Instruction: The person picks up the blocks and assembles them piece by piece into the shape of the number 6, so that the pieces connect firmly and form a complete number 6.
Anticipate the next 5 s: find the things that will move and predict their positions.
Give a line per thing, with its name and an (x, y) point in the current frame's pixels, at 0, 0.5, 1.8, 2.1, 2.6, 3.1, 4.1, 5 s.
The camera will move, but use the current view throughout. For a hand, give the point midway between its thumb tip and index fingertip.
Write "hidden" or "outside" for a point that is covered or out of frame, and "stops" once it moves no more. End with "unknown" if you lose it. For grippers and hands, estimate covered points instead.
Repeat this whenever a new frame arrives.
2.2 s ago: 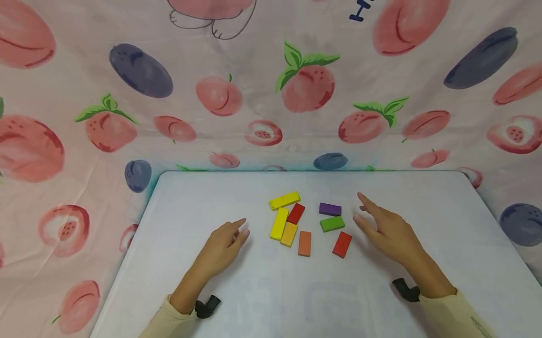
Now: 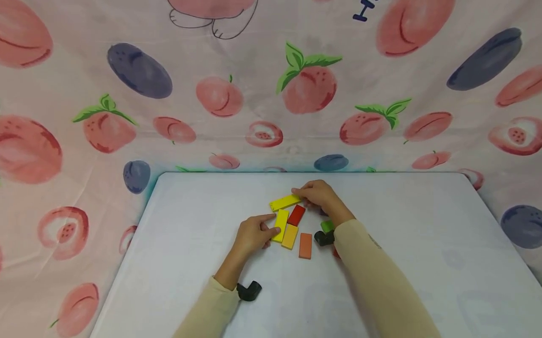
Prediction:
long yellow block: (280, 225) (274, 230) (259, 227) stops
long yellow block: (285, 201) (284, 202) (275, 200) stops
left hand: (279, 222) (275, 224) (261, 220) stops
right hand: (297, 193) (296, 198) (285, 193) stops

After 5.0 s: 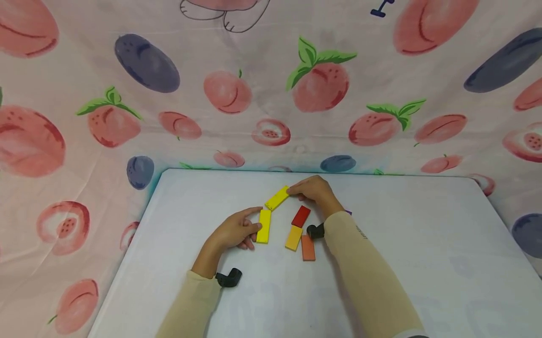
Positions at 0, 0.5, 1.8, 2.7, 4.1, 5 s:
right hand: (293, 192) (292, 192) (294, 208) (291, 230) stops

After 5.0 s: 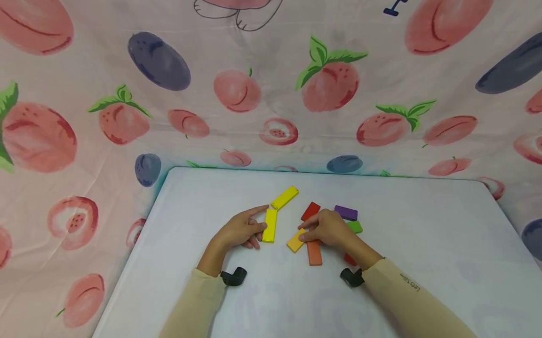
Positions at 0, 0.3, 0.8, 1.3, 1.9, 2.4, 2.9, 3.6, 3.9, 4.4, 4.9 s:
amber yellow block: (297, 240) (296, 239) (290, 240) (288, 240) stops

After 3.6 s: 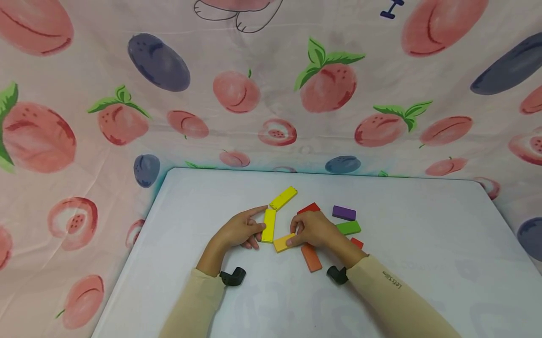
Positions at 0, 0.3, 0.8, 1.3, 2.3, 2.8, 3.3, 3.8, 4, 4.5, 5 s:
orange block: (312, 258) (312, 258) (312, 258) (312, 258) (312, 258) (311, 258) (313, 257) (316, 250) (315, 250) stops
right hand: (291, 239) (290, 239) (290, 238) (291, 237) (309, 250) (309, 255) (312, 257) (316, 251) (315, 249) stops

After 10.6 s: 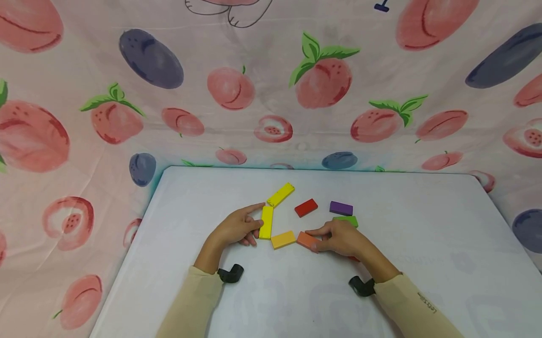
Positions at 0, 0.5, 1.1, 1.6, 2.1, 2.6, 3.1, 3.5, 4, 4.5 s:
right hand: (310, 241) (310, 241) (311, 238) (328, 231) (347, 232) (357, 238) (357, 241) (358, 241) (358, 246) (349, 251)

